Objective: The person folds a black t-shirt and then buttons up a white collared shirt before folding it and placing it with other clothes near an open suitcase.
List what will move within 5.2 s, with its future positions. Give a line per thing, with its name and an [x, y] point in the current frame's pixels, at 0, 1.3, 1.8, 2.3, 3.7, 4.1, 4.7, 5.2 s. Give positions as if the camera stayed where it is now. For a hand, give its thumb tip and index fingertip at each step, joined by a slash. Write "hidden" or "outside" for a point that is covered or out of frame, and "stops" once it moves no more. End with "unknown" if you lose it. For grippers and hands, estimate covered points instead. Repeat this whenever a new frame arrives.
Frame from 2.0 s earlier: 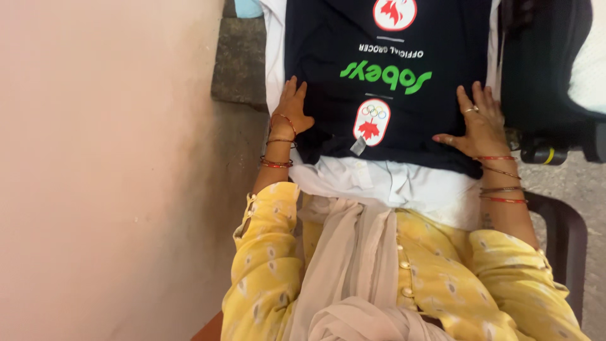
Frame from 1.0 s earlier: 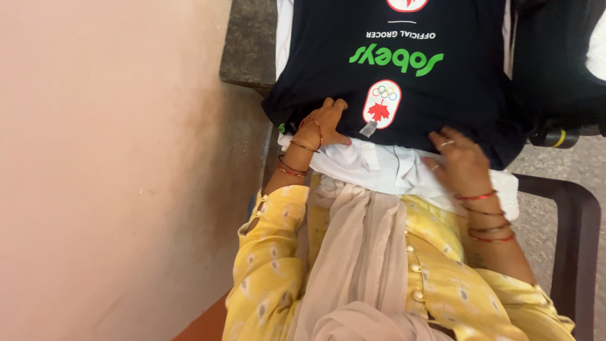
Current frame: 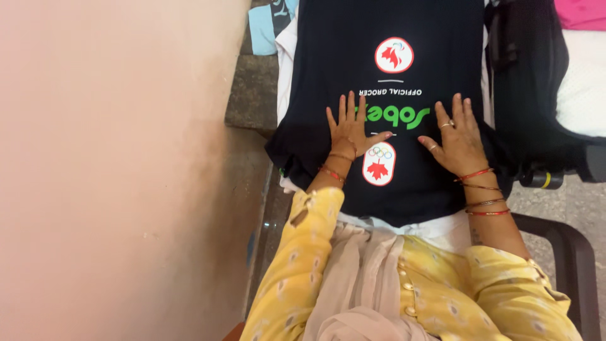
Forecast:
left hand: [391, 136]/[361, 95] outside [380, 19]/[347, 1] [403, 92]/[375, 55] [411, 98]/[379, 53] [411, 101]/[373, 65] [397, 161]/[366, 110] [384, 164]/[343, 126]
right hand: [422, 141]/[442, 107] [417, 50]/[428, 25] [416, 57]/[425, 31] [411, 59]/[421, 35] [406, 63]/[426, 35] [416, 102]/[437, 76] [415, 146]/[437, 113] [413, 176]/[432, 135]

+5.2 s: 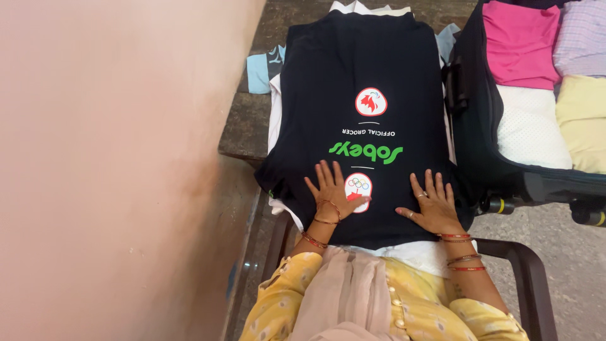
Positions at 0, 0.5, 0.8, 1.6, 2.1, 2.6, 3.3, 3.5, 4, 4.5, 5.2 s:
left hand: [369, 200]/[331, 162] [325, 174]/[281, 176] [316, 165]/[272, 167] [370, 194]/[335, 158] [317, 159]/[274, 163] [376, 163]/[344, 134] [395, 168]/[373, 128] [393, 165]/[374, 127] [395, 164]/[374, 127] [395, 180]/[371, 130] [389, 207]/[367, 157]
right hand: [396, 212]/[414, 175] [397, 217]/[414, 183] [401, 223]/[408, 198] [377, 211]/[389, 175] [387, 217]/[420, 178] [398, 195]/[427, 152] [401, 180]/[427, 150] [396, 169]/[416, 137] [402, 132]/[422, 110] [400, 166]/[433, 142] [410, 211]/[442, 188]

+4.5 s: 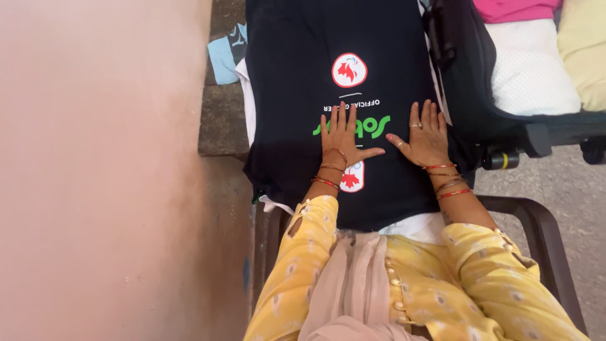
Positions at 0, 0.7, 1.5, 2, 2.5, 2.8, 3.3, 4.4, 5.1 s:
white dotted collared shirt: [528, 68] [528, 68] [528, 68] [528, 68] [520, 24] [526, 27] [520, 51] [351, 142] [364, 147]
left hand: [384, 152]/[350, 104] [382, 182]/[350, 134] [487, 114]/[494, 68] [492, 80]/[491, 72] [506, 85]/[512, 32] [517, 85]/[501, 12] [496, 126]/[490, 51] [366, 159]/[355, 152] [360, 154]/[349, 157]
right hand: [387, 136]/[418, 103] [405, 181]/[434, 150] [497, 109]/[506, 75] [503, 92]/[521, 39] [522, 65]/[530, 59] [569, 46]/[559, 45] [573, 60]/[551, 44] [379, 154]/[401, 126] [419, 126]/[412, 145]

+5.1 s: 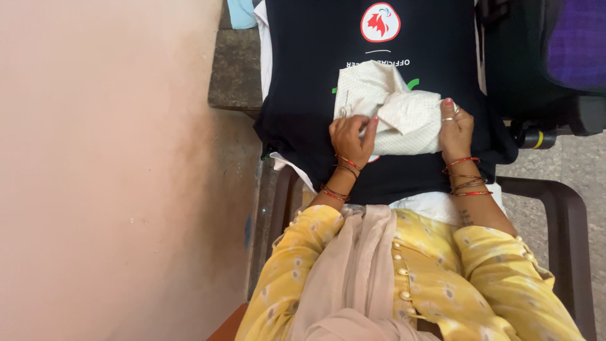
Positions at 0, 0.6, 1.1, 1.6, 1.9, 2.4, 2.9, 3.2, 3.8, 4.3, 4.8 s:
white dotted collared shirt: [388, 111] [369, 94] [351, 85] [354, 85] [362, 93] [361, 95] [375, 84] [373, 83] [388, 93] [383, 82] [384, 77]
left hand: [382, 120]/[369, 122] [346, 72]/[349, 62] [369, 115]/[314, 94] [379, 129]/[369, 124] [396, 149]/[376, 155] [355, 119]/[333, 110] [427, 96]/[423, 71] [388, 96]/[381, 84] [360, 99]/[344, 86] [363, 125]/[329, 87] [328, 102]/[324, 96]
right hand: [447, 100]/[436, 120] [423, 110]/[427, 105] [403, 125]/[423, 96] [407, 124]/[415, 119] [425, 130]/[421, 127] [407, 130]/[416, 120] [421, 126]/[425, 103] [419, 121]/[414, 119] [441, 88]/[435, 78] [400, 120]/[411, 98] [420, 103]/[443, 62]

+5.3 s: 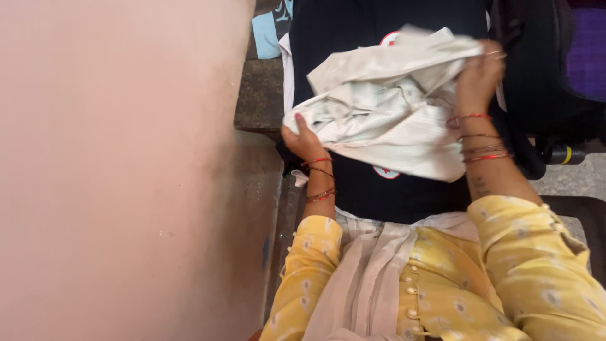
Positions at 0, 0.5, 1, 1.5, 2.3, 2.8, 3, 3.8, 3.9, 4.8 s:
white dotted collared shirt: [396, 102] [395, 108] [396, 93] [400, 111] [401, 123] [396, 123] [395, 124] [397, 124] [397, 126] [403, 128]
left hand: [307, 113]/[302, 116] [351, 116]/[345, 109] [375, 110]/[335, 94] [385, 126]/[385, 115] [408, 152]/[412, 139] [406, 150]/[403, 140] [408, 151]/[404, 144] [404, 150]/[401, 149] [407, 154]/[402, 152] [411, 176]/[413, 163]
right hand: [463, 63]/[463, 58] [404, 109]/[418, 75] [408, 112]/[420, 80] [397, 197]/[403, 180] [416, 145]/[416, 137] [416, 151]/[417, 144] [418, 148]/[417, 142] [431, 146]/[428, 139] [442, 141]/[439, 135] [442, 135]/[430, 133]

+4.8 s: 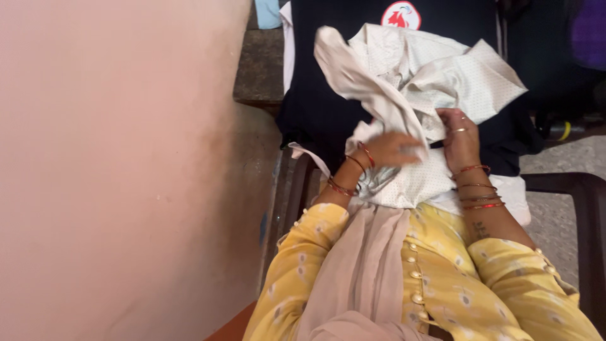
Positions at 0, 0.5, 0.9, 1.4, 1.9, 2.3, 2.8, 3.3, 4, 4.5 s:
left hand: [416, 155]/[418, 143] [354, 89]/[330, 93] [391, 99]/[396, 92] [409, 118]/[399, 113] [431, 147]/[417, 133] [412, 134]/[414, 129] [412, 134]/[411, 135] [415, 134]/[414, 132] [411, 134]/[414, 128] [418, 136]/[415, 130]
right hand: [450, 114]/[437, 111] [413, 138]/[422, 116] [448, 119]/[454, 104] [434, 130]/[432, 120] [431, 127]/[430, 121] [420, 137]/[420, 123] [418, 135]/[420, 126] [422, 133]/[424, 123] [419, 135]/[425, 126] [423, 132]/[431, 122]

